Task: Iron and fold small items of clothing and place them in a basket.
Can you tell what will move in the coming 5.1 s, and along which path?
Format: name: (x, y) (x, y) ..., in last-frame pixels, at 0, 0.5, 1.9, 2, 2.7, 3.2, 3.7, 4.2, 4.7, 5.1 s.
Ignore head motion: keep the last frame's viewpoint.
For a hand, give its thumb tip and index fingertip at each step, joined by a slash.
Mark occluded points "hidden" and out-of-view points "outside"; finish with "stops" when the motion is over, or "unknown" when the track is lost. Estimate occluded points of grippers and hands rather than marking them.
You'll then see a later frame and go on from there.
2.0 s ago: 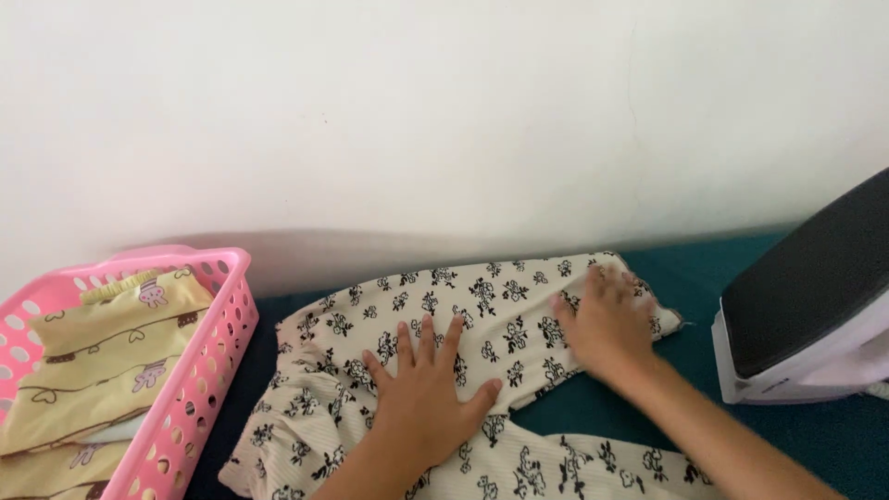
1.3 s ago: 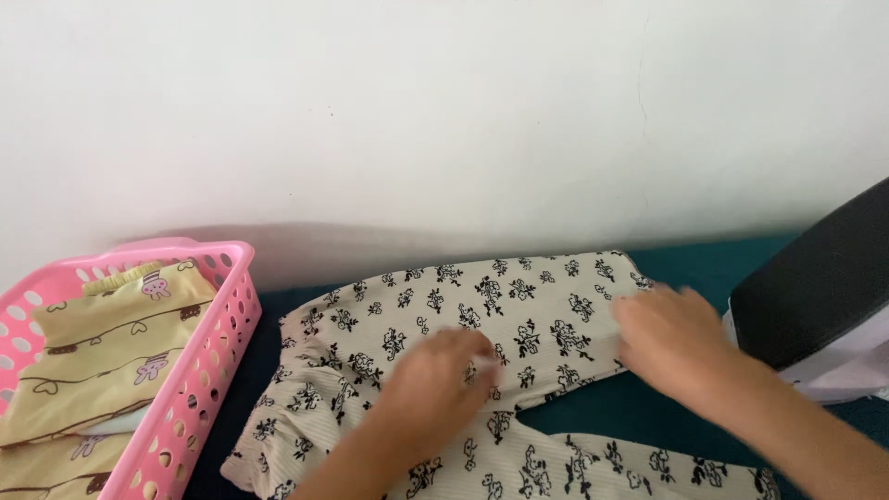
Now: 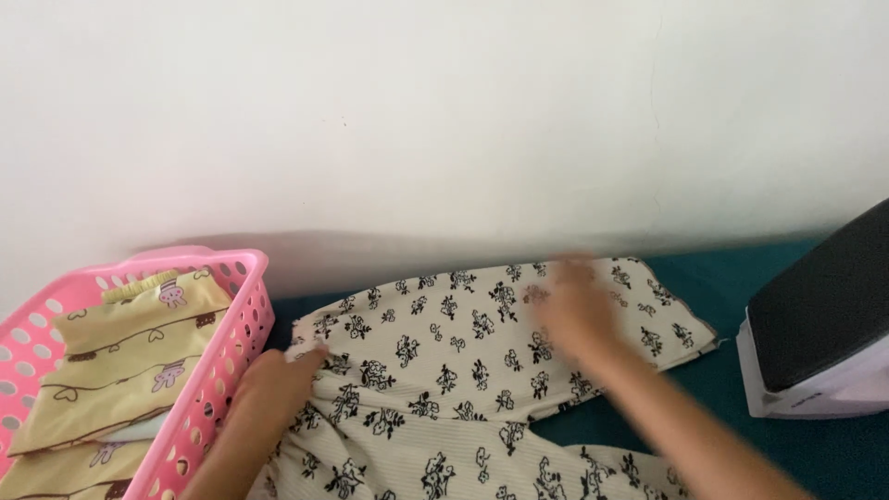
cream pants with black floral print: (479, 396) (478, 402) (466, 394) (466, 393) (463, 406) (467, 406) (460, 412) (461, 415) (460, 401) (466, 405)
lilac electric iron: (831, 326) (831, 326) (888, 292) outside (514, 317) (471, 329) (454, 339) (477, 345) (528, 345) (578, 335)
left hand: (321, 353)/(288, 373) (313, 363)/(284, 369) (305, 366)/(276, 374) (306, 366)/(275, 375) (299, 352)/(309, 364) (310, 346)/(305, 352) (311, 337)/(294, 338) (309, 337)/(289, 347) stops
right hand: (528, 296)/(552, 268) (383, 371)/(383, 328) outside outside (445, 372)/(460, 302) (388, 382)/(402, 309) (370, 384)/(376, 312) (386, 384)/(394, 301) (436, 369)/(463, 293) (476, 344)/(511, 289)

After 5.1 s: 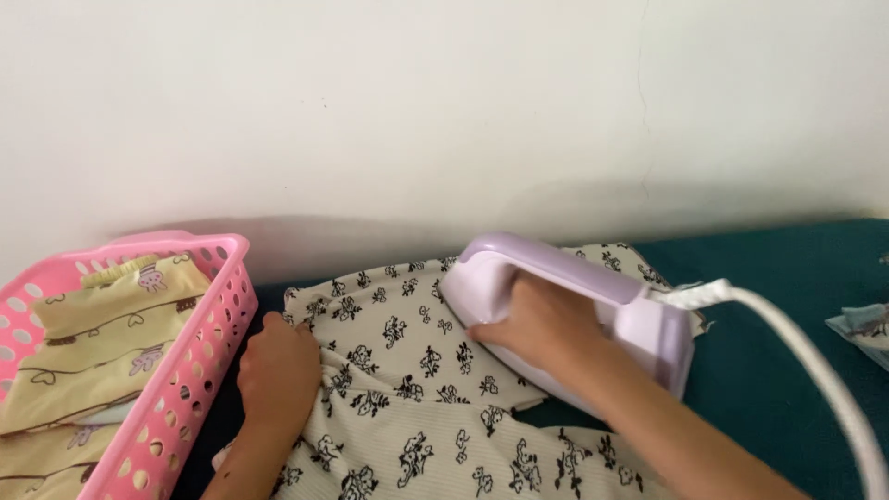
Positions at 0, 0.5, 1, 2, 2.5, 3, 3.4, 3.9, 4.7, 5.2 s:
lilac electric iron: (569, 326) (641, 302) (702, 286) (641, 287) (702, 286) (645, 287) (602, 270) (610, 279) (538, 308) (484, 312)
left hand: (303, 326)/(283, 338) (302, 324)/(281, 335) (306, 318)/(285, 328) (305, 316)/(285, 325) (303, 314)/(285, 323) (304, 311)/(285, 321) (303, 313)/(285, 323) (305, 312)/(286, 322) (310, 317)/(292, 326) (316, 314)/(299, 327)
right hand: (468, 336)/(504, 281) (531, 310)/(583, 261) (603, 308)/(634, 259) (548, 316)/(581, 258) (601, 309)/(637, 257) (555, 326)/(564, 258) (510, 295)/(550, 250) (517, 309)/(550, 248) (456, 353)/(466, 276) (406, 359)/(416, 277)

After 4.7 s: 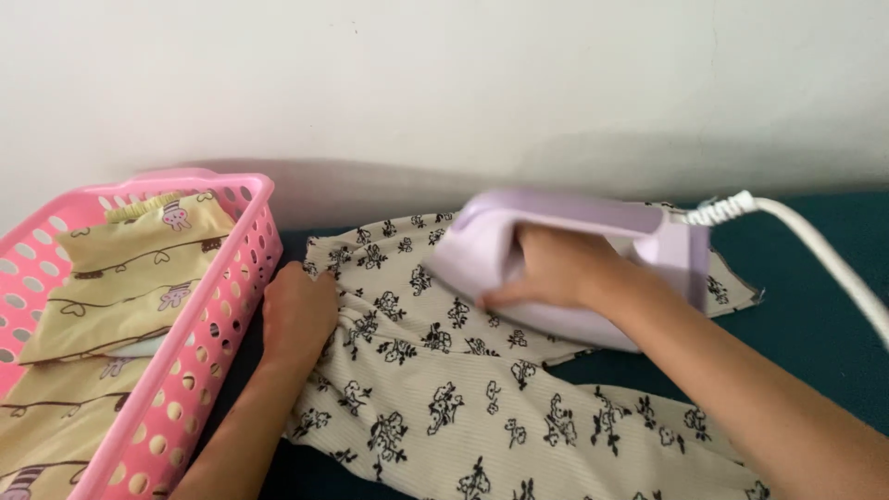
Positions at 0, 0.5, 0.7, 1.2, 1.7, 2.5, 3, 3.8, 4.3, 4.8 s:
lilac electric iron: (572, 271) (513, 273) (489, 293) (468, 279) (557, 273) (740, 230) (500, 281) (774, 256) (460, 292) (614, 265)
right hand: (481, 315)/(494, 236) (428, 319)/(441, 235) (408, 351)/(417, 263) (392, 321)/(418, 254) (460, 290)/(487, 244) (611, 239)/(646, 201) (414, 317)/(440, 247) (673, 262)/(720, 230) (383, 319)/(395, 241) (511, 283)/(537, 238)

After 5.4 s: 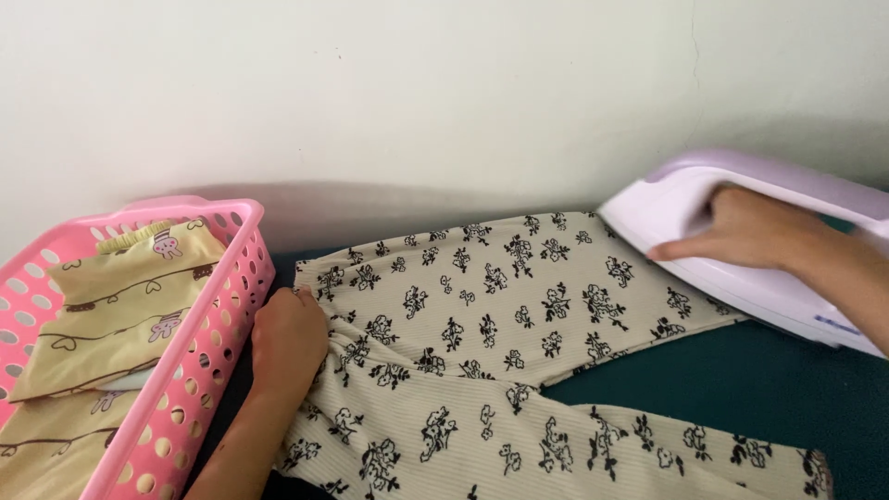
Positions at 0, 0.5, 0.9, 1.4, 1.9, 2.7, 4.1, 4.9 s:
cream pants with black floral print: (483, 378) (485, 377) (488, 378) (483, 381) (481, 381) (474, 373) (485, 372) (496, 360)
lilac electric iron: (757, 247) (473, 288) (545, 275) (720, 258) (829, 230) outside outside outside
left hand: (307, 286)/(302, 310) (307, 287)/(302, 310) (310, 288)/(306, 310) (309, 291)/(304, 313) (306, 293)/(301, 315) (305, 292)/(298, 316) (394, 386)/(403, 374) (384, 340)/(342, 306)
right hand: (650, 256)/(691, 228) (407, 335)/(425, 259) (473, 314)/(480, 240) (608, 280)/(646, 234) (717, 219)/(744, 193) outside (602, 467)/(611, 444) (730, 407)/(718, 388)

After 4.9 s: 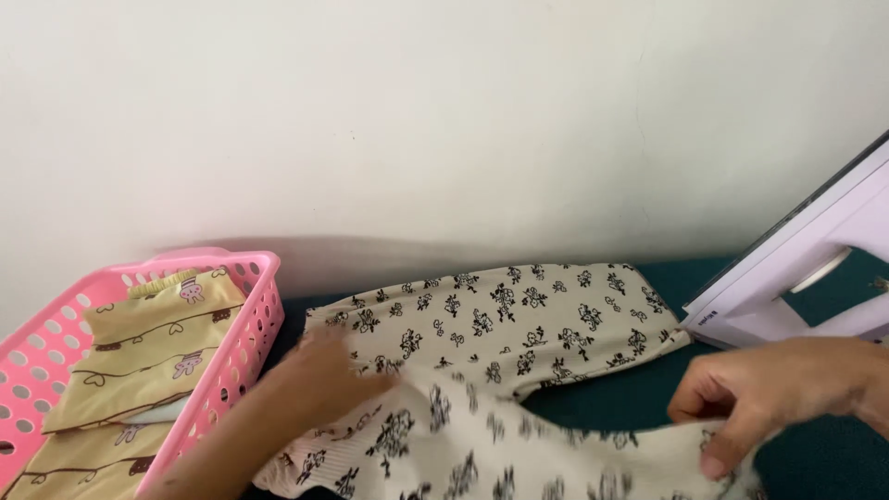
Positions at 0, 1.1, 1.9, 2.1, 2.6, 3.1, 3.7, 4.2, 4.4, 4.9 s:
cream pants with black floral print: (486, 396) (501, 390) (499, 389) (497, 377) (499, 384) (493, 387) (494, 390) stops
left hand: (382, 376)/(343, 342) (316, 342)/(315, 354) (338, 410)/(352, 380) (349, 470)/(364, 442) (389, 429)/(379, 433) (467, 377)/(470, 340) (427, 374)/(426, 336) (364, 399)/(351, 352) (365, 398)/(352, 353) (343, 401)/(322, 362)
right hand: (698, 442)/(690, 425) (677, 377)/(690, 358) (550, 498)/(549, 470) outside/(547, 464) (604, 440)/(596, 424) (637, 434)/(665, 382) outside (589, 375)/(596, 319) (617, 370)/(632, 320) (679, 432)/(695, 396)

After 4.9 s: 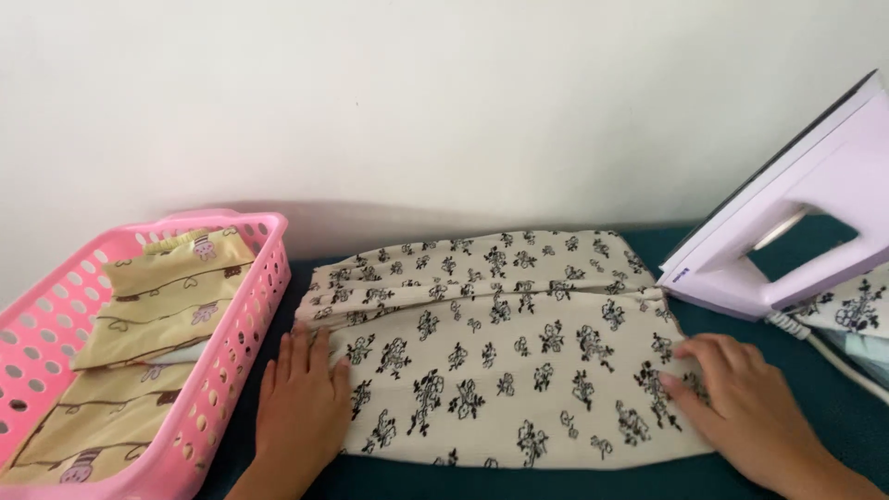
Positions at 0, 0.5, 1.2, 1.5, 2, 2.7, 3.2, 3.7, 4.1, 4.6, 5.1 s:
lilac electric iron: (792, 215) (792, 215) (792, 215) (794, 204) (596, 371) (562, 340) (583, 339) (673, 382) (666, 358) (527, 389) (457, 381)
left hand: (343, 365)/(322, 329) (297, 386)/(278, 360) (377, 378)/(371, 328) (419, 399)/(412, 356) (376, 383)/(368, 343) (372, 381)/(363, 340) (371, 383)/(362, 341) (368, 384)/(361, 340) (367, 382)/(359, 343) (306, 382)/(287, 358) (313, 351)/(324, 359)
right hand: (658, 394)/(675, 362) (712, 393)/(725, 375) (827, 279)/(849, 265) (813, 208)/(833, 194) (579, 341)/(556, 316) (543, 312)/(543, 304) (560, 304)/(557, 300) (685, 356)/(645, 342) (667, 322)/(645, 313) (488, 370)/(493, 332) (400, 361)/(424, 330)

